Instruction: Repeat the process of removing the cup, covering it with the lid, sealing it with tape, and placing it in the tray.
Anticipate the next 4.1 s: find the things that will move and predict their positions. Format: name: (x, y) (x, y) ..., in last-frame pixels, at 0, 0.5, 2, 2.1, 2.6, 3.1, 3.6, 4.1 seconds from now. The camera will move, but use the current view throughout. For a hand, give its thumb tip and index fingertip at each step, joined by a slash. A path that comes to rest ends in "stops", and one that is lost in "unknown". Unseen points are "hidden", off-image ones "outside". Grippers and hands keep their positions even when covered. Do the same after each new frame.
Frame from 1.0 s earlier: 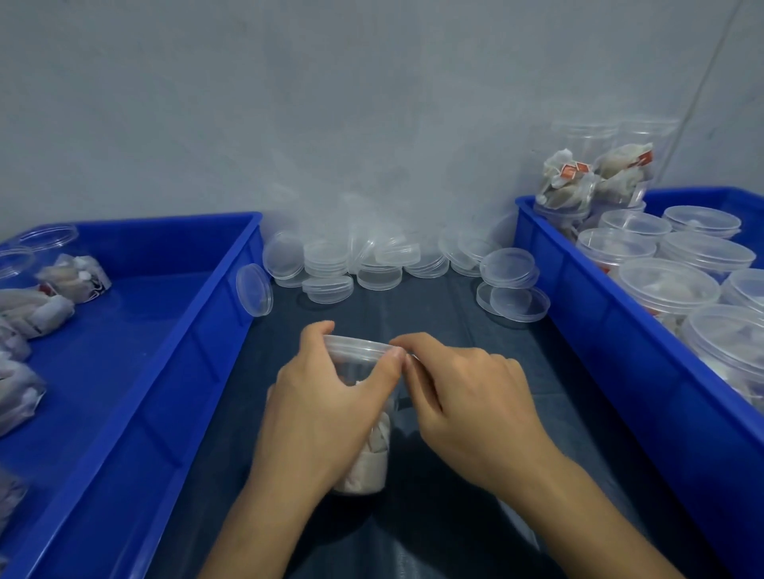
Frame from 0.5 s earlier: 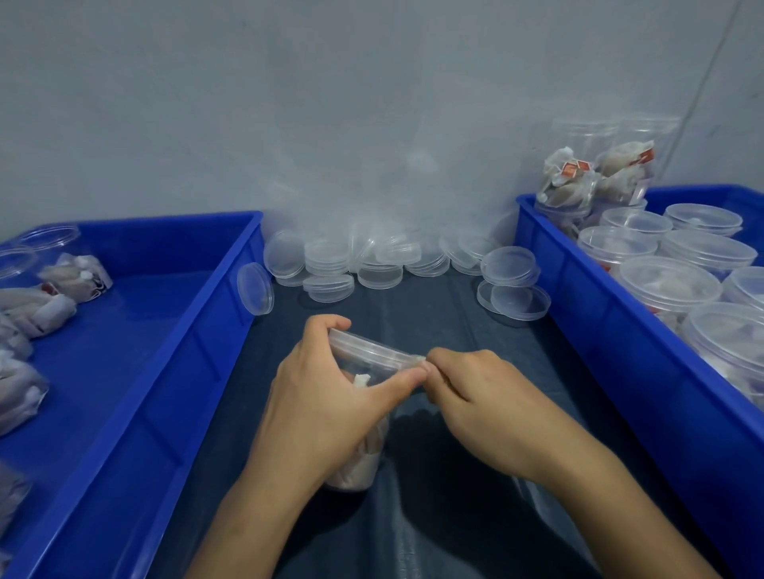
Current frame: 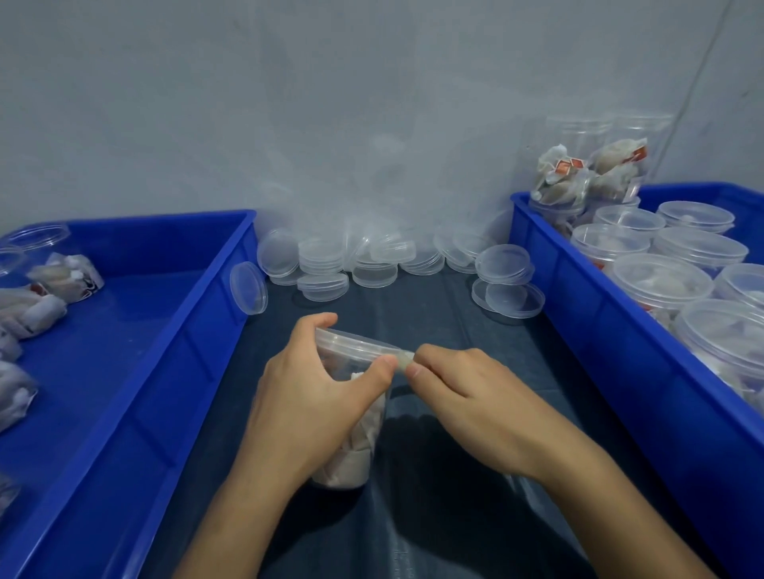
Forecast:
clear lidded plastic cup of tea bags: (353, 408) (350, 412) (376, 408) (375, 410) (375, 411) (375, 410) (419, 361) (602, 134)
left hand: (393, 363)/(339, 308) (401, 372)/(345, 320) (365, 346)/(363, 328) (364, 347)/(364, 330) (360, 347)/(363, 330) (365, 350)/(361, 322) (400, 309)/(385, 274) (613, 185)/(552, 142)
right hand: (407, 361)/(437, 398) (406, 361)/(443, 393) (383, 350)/(378, 312) (398, 342)/(379, 315) (398, 346)/(385, 307) (398, 350)/(387, 306) (399, 299)/(400, 277) (594, 52)/(626, 32)

